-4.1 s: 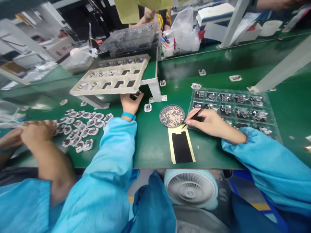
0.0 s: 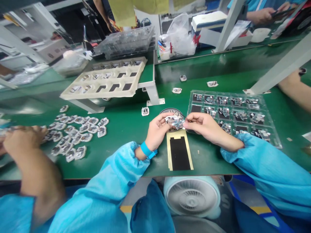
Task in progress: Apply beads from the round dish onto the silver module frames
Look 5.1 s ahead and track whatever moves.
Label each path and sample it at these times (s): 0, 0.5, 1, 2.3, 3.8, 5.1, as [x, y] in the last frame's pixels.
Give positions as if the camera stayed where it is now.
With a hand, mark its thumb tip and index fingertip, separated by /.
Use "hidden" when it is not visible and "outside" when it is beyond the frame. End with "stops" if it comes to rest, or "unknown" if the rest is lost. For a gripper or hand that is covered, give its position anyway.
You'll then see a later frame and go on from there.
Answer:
left hand: [174, 125]/[174, 115] [179, 130]/[176, 113] [181, 129]/[178, 114] [179, 132]/[178, 116] [180, 128]/[178, 118] [177, 129]/[178, 123]
right hand: [182, 126]/[186, 125] [181, 125]/[182, 126] [181, 124]/[183, 126] [182, 123]/[186, 125] [180, 128]/[180, 122] [184, 125]/[182, 123]

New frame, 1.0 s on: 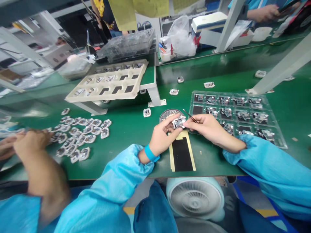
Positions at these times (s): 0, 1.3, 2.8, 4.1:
left hand: [183, 129]/[179, 115] [181, 132]/[180, 117] [182, 129]/[179, 119] [179, 129]/[180, 124]

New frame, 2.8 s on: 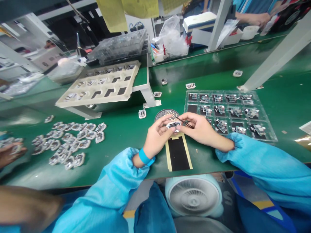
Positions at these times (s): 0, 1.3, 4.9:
black tweezers: [184, 122] [185, 122] [191, 112]
right hand: [176, 128]/[177, 122] [180, 125]/[179, 123] [184, 118]/[184, 116]

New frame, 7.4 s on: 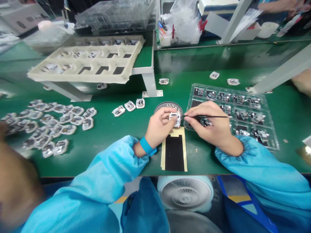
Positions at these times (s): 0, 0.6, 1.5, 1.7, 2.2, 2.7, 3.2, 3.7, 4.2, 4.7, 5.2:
black tweezers: [205, 116] [206, 116] [210, 115] [207, 115] [222, 99] [221, 102] [220, 102] [197, 114] stops
silver module frame: [175, 119] [180, 124] [175, 120] [176, 119] [174, 118] [172, 119] [174, 120] [178, 118] [179, 116] [180, 117] [182, 120]
small circuit board: hidden hidden hidden hidden hidden hidden [212, 97] [183, 119] [180, 116] [182, 118] [182, 120]
left hand: [179, 118]/[176, 112] [183, 122]/[184, 114] [179, 117]/[178, 109] [179, 116]/[178, 109] [177, 115]/[176, 107] [180, 118]/[174, 115] [180, 115]/[176, 115] [179, 126]/[181, 109] [184, 126]/[181, 109] [185, 125]/[182, 109] [186, 124]/[185, 117]
right hand: [188, 120]/[188, 116] [188, 122]/[191, 117] [191, 123]/[193, 117] [189, 123]/[190, 117] [218, 96]/[207, 103] [214, 108]/[216, 105] [216, 106]/[215, 100] [187, 121]/[187, 124] [186, 119]/[187, 121] [186, 122]/[189, 115] [185, 125]/[188, 122]

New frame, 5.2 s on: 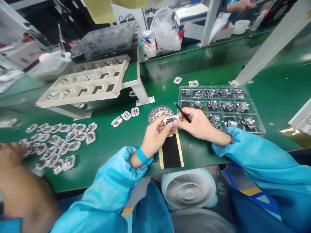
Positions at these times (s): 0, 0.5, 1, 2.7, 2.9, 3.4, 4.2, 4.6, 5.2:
black tweezers: [183, 113] [180, 114] [188, 110] [180, 119] [180, 119] [180, 120] [189, 119] [182, 117] [191, 116]
silver module frame: hidden hidden [127, 95] [123, 97] [141, 109] [161, 131] [160, 130] [148, 121] [159, 128]
left hand: [174, 124]/[173, 118] [173, 123]/[170, 122] [171, 126]/[172, 124] [129, 101]/[125, 96] [148, 111]/[142, 103] [171, 129]/[168, 127] [169, 128]/[165, 125] [158, 122]/[151, 111] [166, 123]/[166, 123]
right hand: [173, 124]/[177, 121] [171, 126]/[174, 122] [178, 116]/[180, 115] [174, 124]/[173, 123] [175, 125]/[174, 122] stops

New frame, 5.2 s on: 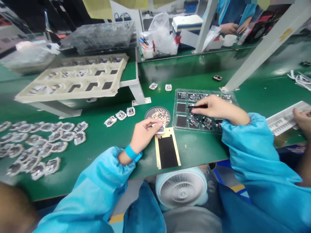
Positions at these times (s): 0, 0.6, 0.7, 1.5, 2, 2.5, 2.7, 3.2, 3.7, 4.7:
black tweezers: [186, 117] [192, 117] [193, 115] [180, 116] [176, 118] [173, 115] [173, 113] [182, 109] [178, 116] [173, 120]
silver module frame: [158, 128] [160, 125] [160, 125] [160, 122] [159, 122] [158, 121] [159, 120] [160, 120] [156, 124] [160, 124]
small circuit board: hidden hidden hidden [166, 120] [163, 120] [162, 119] [162, 119] [171, 114] [168, 126] [161, 127]
left hand: [163, 123]/[162, 123] [158, 122]/[161, 119] [159, 124]/[162, 119] [163, 125]/[160, 118] [161, 121]/[157, 119] [161, 122]/[156, 118] [161, 122]/[156, 119] [161, 122]/[157, 117] [159, 121]/[159, 117] [155, 125]/[162, 117]

